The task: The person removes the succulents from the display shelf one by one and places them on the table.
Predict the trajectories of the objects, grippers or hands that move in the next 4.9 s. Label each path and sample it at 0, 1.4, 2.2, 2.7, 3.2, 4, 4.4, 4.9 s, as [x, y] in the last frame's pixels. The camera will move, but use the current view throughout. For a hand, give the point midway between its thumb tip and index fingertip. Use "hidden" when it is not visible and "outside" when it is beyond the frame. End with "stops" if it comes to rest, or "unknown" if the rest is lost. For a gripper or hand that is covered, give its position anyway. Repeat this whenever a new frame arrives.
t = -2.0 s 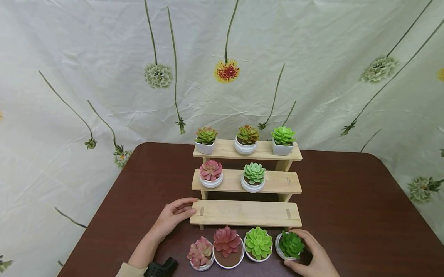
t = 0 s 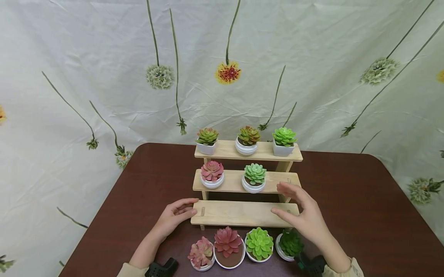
pale green succulent in round white pot: [254, 178] [254, 178] [257, 181] [265, 189] [276, 197] [290, 200] [297, 206] [307, 215]
right hand: [267, 196] [245, 178] [247, 183] [254, 190] [263, 196] [277, 201] [285, 206] [293, 216]

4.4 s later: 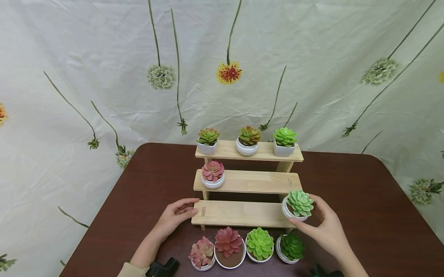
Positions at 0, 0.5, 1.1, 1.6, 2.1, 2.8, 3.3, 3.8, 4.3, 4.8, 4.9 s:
pale green succulent in round white pot: [298, 206] [307, 215] [316, 226] [319, 231] [319, 237] [316, 239] stops
right hand: [285, 207] [294, 216] [302, 226] [306, 231] [306, 237] [303, 240] [303, 237] [303, 231] [296, 220] [288, 210] [284, 207]

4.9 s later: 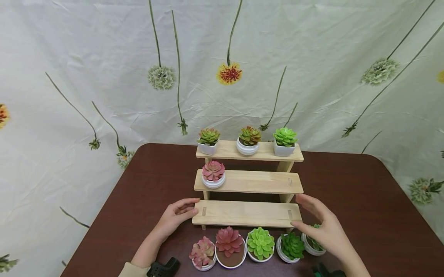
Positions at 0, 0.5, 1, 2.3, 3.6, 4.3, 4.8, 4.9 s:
pink succulent in round ribbed white pot: [214, 175] [214, 175] [214, 175] [214, 175] [214, 174] [218, 177] [226, 180] [227, 181]
right hand: [285, 207] [271, 200] [258, 197] [220, 180] [206, 173] [210, 177] [216, 180] [218, 181]

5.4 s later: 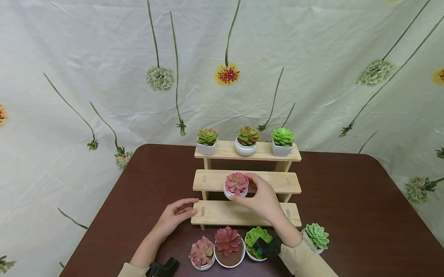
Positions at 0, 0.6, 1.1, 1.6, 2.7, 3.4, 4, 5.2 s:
pink succulent in round ribbed white pot: [237, 186] [252, 190] [265, 192] [277, 195] [303, 197] [317, 199] [322, 204] [315, 211]
right hand: [226, 186] [243, 190] [254, 192] [266, 194] [293, 196] [307, 199] [311, 203] [306, 210]

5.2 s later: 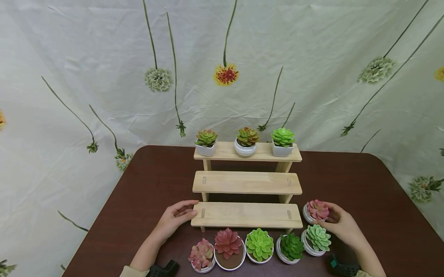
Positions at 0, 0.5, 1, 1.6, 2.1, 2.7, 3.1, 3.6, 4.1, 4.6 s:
bright green succulent in square white pot: [283, 142] [283, 142] [283, 142] [283, 142] [283, 142] [283, 142] [283, 142] [280, 143] [285, 149] [296, 157]
right hand: [307, 211] [309, 203] [313, 190] [305, 174] [294, 158] [282, 146] [277, 143] [276, 145] [280, 150] [291, 160]

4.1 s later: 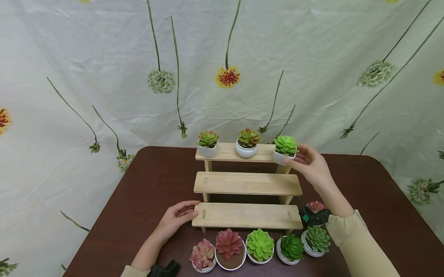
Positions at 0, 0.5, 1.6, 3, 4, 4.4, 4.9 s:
bright green succulent in square white pot: [285, 150] [296, 159] [328, 182] [344, 208] [340, 215] stops
right hand: [281, 152] [291, 161] [325, 186] [339, 211] [335, 217] [338, 214] [338, 201]

